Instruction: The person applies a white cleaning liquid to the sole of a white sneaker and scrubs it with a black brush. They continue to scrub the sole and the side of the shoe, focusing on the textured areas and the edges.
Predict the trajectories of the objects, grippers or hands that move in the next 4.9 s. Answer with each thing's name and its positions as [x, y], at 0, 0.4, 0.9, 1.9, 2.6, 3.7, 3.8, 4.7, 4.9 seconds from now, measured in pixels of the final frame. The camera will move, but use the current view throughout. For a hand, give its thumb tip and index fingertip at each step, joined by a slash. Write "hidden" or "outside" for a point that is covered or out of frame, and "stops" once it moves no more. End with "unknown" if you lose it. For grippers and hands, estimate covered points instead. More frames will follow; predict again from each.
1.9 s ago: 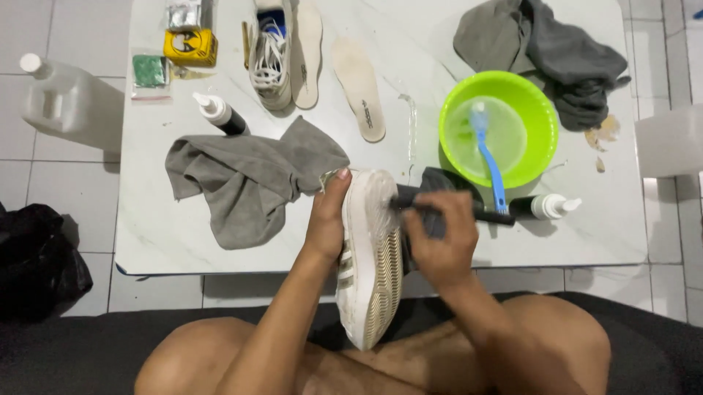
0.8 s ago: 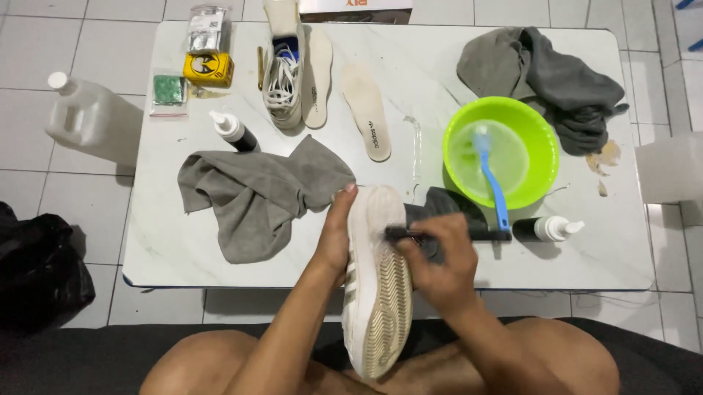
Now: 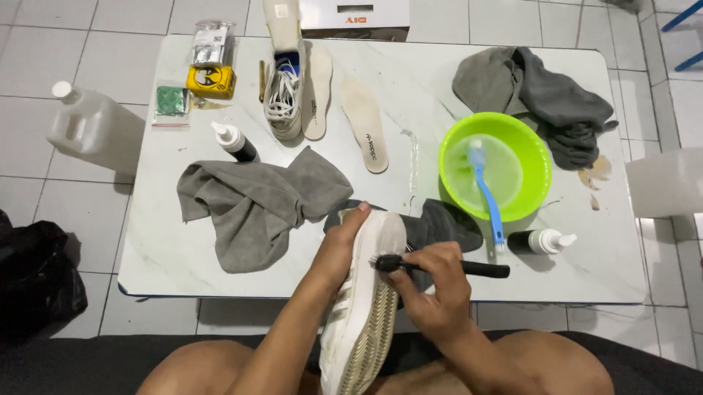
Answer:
white sneaker with gold stripes: [362, 305] [363, 313] [360, 312] [364, 298] [364, 253] [362, 250] [357, 243] stops
black brush: [442, 267] [458, 235] [446, 248] [502, 212] [440, 253] [437, 245] [432, 262] [425, 264] [430, 251]
left hand: [361, 207]/[379, 225] [384, 213]/[377, 241] [387, 209]/[381, 243] [338, 198]/[365, 210] [322, 226]/[351, 212] [340, 244]/[349, 211] [324, 236]/[342, 222] [331, 236]/[343, 209] [329, 231]/[347, 228]
right hand: [391, 272]/[407, 260] [420, 230]/[429, 225] [406, 252]/[418, 242] [493, 208]/[500, 203] [404, 260]/[412, 248] [408, 244]/[413, 234] [400, 263]/[406, 251] [397, 264]/[400, 250] [400, 252]/[405, 239]

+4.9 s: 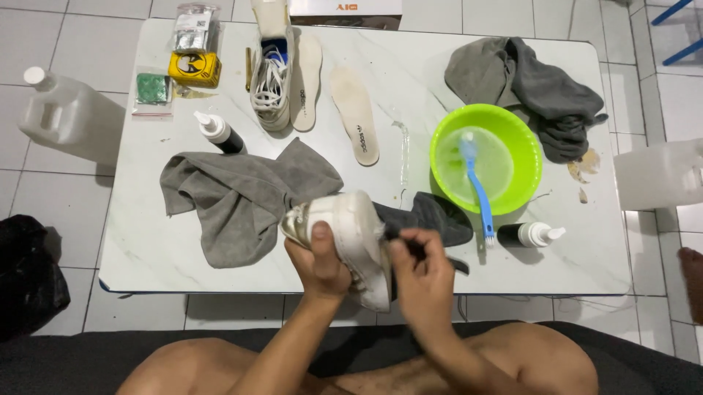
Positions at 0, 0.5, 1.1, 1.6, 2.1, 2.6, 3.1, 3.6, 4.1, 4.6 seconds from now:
white sneaker with gold stripes: [347, 241] [343, 238] [342, 240] [349, 242] [347, 244] [344, 242] [342, 235] [353, 299] [347, 293] [355, 285]
black brush: [424, 249] [423, 258] [419, 260] [424, 261] [421, 260] [415, 262] [458, 266] [438, 261] [434, 266] [431, 275]
left hand: [321, 229]/[340, 225] [310, 224]/[327, 216] [311, 226]/[331, 219] [323, 233]/[339, 222] [324, 235]/[340, 221] [322, 234]/[337, 231] [296, 211]/[315, 195] [352, 201]/[371, 224] [332, 197]/[358, 208] [323, 201]/[343, 207]
right hand: [394, 249]/[398, 237] [387, 259]/[394, 246] [389, 264]/[396, 252] [393, 267]/[400, 253] [390, 265]/[397, 251] [388, 267]/[394, 253] [425, 269]/[438, 257] [387, 268]/[405, 257] [388, 270]/[400, 259] [382, 276]/[398, 265]

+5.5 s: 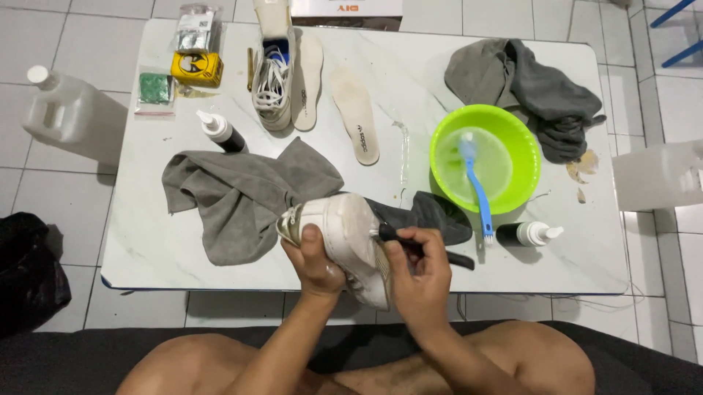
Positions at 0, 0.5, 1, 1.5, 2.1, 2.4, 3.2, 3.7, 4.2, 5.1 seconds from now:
white sneaker with gold stripes: [345, 240] [337, 235] [333, 233] [335, 236] [352, 280] [349, 275] [342, 257] [338, 245] [335, 240] [350, 272]
black brush: [425, 247] [418, 255] [411, 261] [421, 254] [435, 244] [431, 251] [435, 258] [435, 250] [438, 244] [440, 250]
left hand: [313, 233]/[336, 213] [318, 246]/[320, 203] [320, 247]/[314, 202] [300, 235]/[319, 199] [306, 189]/[329, 201] [300, 195]/[329, 198] [283, 207]/[318, 192] [287, 218]/[318, 202] [307, 237]/[325, 204] [293, 191]/[322, 186]
right hand: [389, 248]/[399, 236] [389, 254]/[392, 242] [384, 259]/[386, 247] [384, 256]/[392, 244] [391, 246]/[403, 241] [386, 258]/[400, 247] [388, 261]/[402, 250] [392, 254]/[404, 243] stops

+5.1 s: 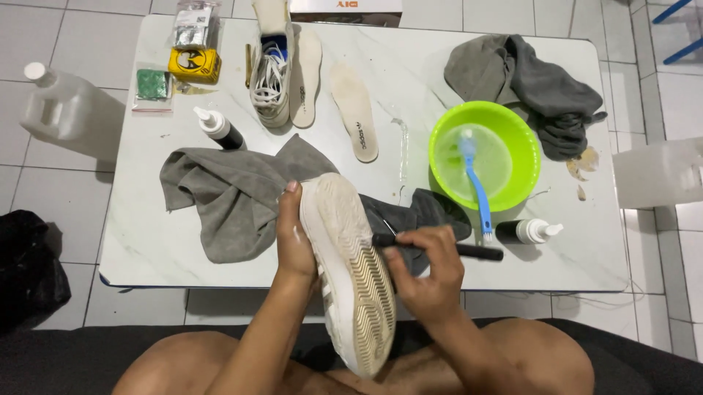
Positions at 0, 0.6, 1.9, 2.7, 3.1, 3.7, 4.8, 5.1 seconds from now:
white sneaker with gold stripes: [347, 270] [346, 269] [344, 264] [342, 262] [336, 252] [340, 267] [358, 280] [356, 277]
left hand: [290, 189]/[319, 184] [286, 195]/[318, 187] [290, 201]/[320, 204] [282, 196]/[318, 205] [274, 208]/[311, 192] [277, 202]/[307, 196] [310, 198]/[341, 204] [315, 197]/[340, 216]

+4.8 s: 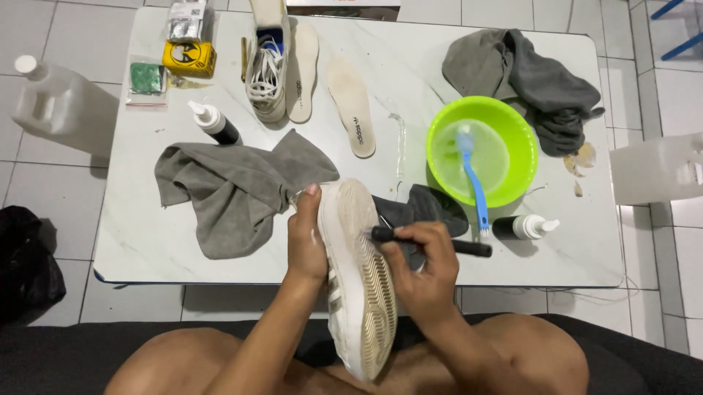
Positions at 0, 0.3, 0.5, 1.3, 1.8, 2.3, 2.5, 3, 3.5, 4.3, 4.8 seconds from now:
white sneaker with gold stripes: [357, 276] [355, 273] [350, 262] [343, 262] [343, 262] [347, 279] [349, 275] [344, 262] [339, 248] [346, 254] [348, 253]
black brush: [431, 241] [425, 251] [419, 250] [418, 247] [419, 251] [432, 243] [430, 238] [423, 244] [423, 242] [428, 238] [430, 236]
left hand: [308, 193]/[340, 199] [313, 192]/[339, 211] [302, 191]/[332, 212] [296, 188]/[325, 212] [293, 183]/[324, 201] [307, 174]/[332, 202] [310, 179]/[334, 203] [292, 192]/[324, 214] [288, 198]/[316, 216] [295, 171]/[321, 192] [293, 190]/[329, 199]
right hand: [387, 245]/[401, 234] [385, 256]/[396, 245] [377, 257]/[390, 244] [374, 255]/[386, 244] [375, 259]/[388, 248] [382, 246]/[393, 239] [383, 239]/[393, 234] [379, 250]/[391, 239] [380, 246]/[393, 235] [382, 238]/[392, 233] [386, 240]/[398, 227]

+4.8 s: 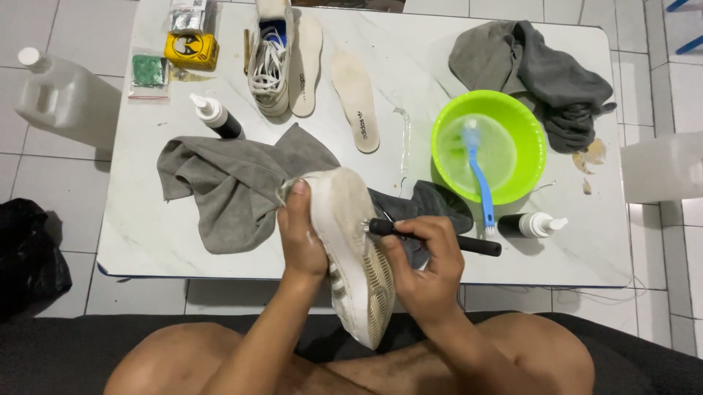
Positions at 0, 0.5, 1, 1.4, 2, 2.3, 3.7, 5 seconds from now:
white sneaker with gold stripes: [350, 252] [345, 252] [353, 281] [345, 278] [350, 296] [348, 298] [345, 315] [358, 261]
black brush: [433, 237] [418, 251] [438, 249] [441, 249] [450, 236] [448, 239] [446, 240] [437, 248]
left hand: [295, 189]/[331, 199] [291, 191]/[326, 194] [311, 178]/[334, 188] [308, 175]/[335, 183] [329, 187]/[355, 197] [337, 192]/[352, 204] [359, 210]/[369, 223] [350, 229]/[353, 239]
right hand: [389, 240]/[401, 227] [375, 260]/[386, 246] [385, 252]/[395, 244] [393, 248]/[403, 241] [400, 240]/[410, 235] [401, 240]/[411, 234] [403, 240]/[413, 231] [408, 250]/[415, 238]

